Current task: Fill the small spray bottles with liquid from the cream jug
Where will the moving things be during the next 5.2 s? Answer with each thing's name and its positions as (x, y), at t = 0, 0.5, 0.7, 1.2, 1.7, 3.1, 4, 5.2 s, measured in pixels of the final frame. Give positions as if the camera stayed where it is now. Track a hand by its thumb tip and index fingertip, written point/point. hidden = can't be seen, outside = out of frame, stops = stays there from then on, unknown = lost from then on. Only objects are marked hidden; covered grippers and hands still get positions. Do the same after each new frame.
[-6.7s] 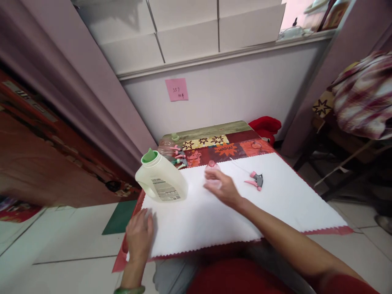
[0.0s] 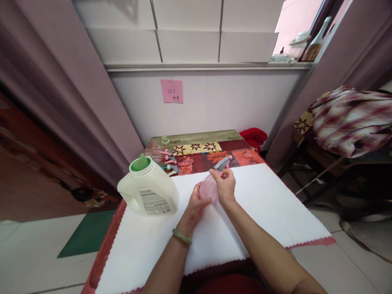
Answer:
pink translucent bottle: (208, 189) (209, 189) (211, 188) (210, 188) (209, 187) (210, 188) (250, 148) (249, 152)
pink and grey spray head: (222, 164) (222, 163) (221, 163) (222, 164) (218, 162) (224, 165) (258, 132) (256, 138)
left hand: (212, 200)/(206, 183) (211, 198)/(207, 183) (211, 198)/(207, 183) (210, 198)/(206, 182) (209, 197)/(206, 182) (211, 197)/(207, 181) (208, 188)/(210, 182) (208, 191)/(209, 186)
right hand: (211, 169)/(222, 173) (213, 169)/(213, 169) (221, 169)/(213, 168) (214, 173)/(220, 173) (216, 170)/(212, 170) (212, 179)/(213, 175) (248, 139)/(253, 143) (196, 164)/(197, 162)

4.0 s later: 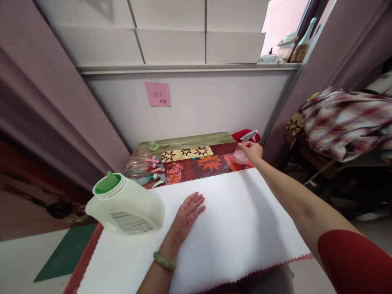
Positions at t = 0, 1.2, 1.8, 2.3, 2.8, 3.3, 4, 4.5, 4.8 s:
green translucent bottle: hidden hidden hidden hidden (188, 177) (198, 199) (197, 200) (196, 198) (195, 198)
green and grey spray head: (159, 178) (159, 178) (160, 180) (159, 180) (205, 162) (213, 175) (215, 181) stops
left hand: (195, 202)/(198, 194) (195, 205)/(197, 199) (195, 206)/(198, 200) (195, 206)/(198, 200) (185, 201)/(191, 194) (195, 211)/(194, 196) (188, 205)/(197, 198) (190, 206)/(195, 196) (174, 200)/(201, 200)
right hand: (240, 144)/(244, 148) (182, 175)/(185, 171) (158, 185)/(164, 178) (159, 181)/(163, 178) (202, 160)/(206, 158) (211, 173)/(215, 168) (204, 186)/(202, 179) (203, 180)/(203, 179) (201, 180)/(201, 176)

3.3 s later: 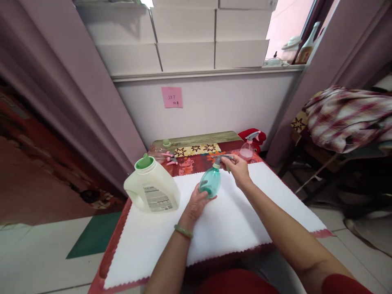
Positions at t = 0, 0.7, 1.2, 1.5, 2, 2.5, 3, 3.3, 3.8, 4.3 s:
green translucent bottle: (210, 182) (208, 184) (208, 183) (206, 182) (208, 183) (208, 183) (209, 186) (207, 185) (203, 182) (200, 181)
green and grey spray head: (223, 160) (224, 165) (225, 166) (225, 164) (221, 164) (221, 164) (221, 159) (243, 146) (239, 154) (244, 174)
left hand: (207, 192)/(206, 182) (201, 188)/(209, 183) (203, 188)/(206, 181) (189, 183)/(211, 185) (193, 182)/(209, 184) (199, 184)/(208, 183) (201, 187)/(205, 181) (199, 184)/(205, 182) (191, 181)/(201, 178) (188, 180)/(203, 180)
right hand: (222, 159)/(224, 156) (215, 170)/(213, 166) (214, 166)/(214, 166) (213, 163)/(213, 163) (214, 164)/(215, 163) (215, 164)/(216, 165) (219, 162)/(224, 169) (238, 147)/(236, 150) (237, 154)/(237, 160) (246, 174)/(249, 173)

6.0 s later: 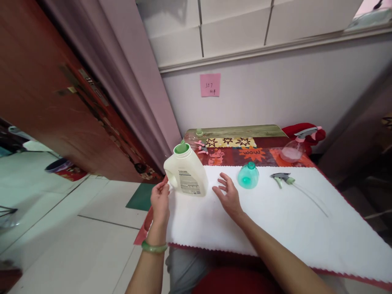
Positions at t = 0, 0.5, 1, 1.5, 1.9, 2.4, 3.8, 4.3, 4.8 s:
cream jug with green spout: (186, 172) (187, 170) (195, 166) (207, 167) (205, 168) (208, 167) (210, 168) (211, 164) (214, 163)
left hand: (168, 183)/(164, 184) (179, 174)/(175, 172) (179, 169)/(177, 168) (187, 169)/(175, 159) (183, 173)/(184, 169) (183, 182)/(185, 172) (181, 184)/(171, 171) (186, 179)/(174, 166) (189, 176)/(177, 163)
right hand: (214, 187)/(221, 174) (203, 186)/(210, 172) (203, 187)/(214, 165) (208, 184)/(214, 172) (208, 185)/(214, 172) (210, 185)/(211, 176) (234, 173)/(226, 170) (234, 171)/(227, 167) (237, 170)/(228, 166)

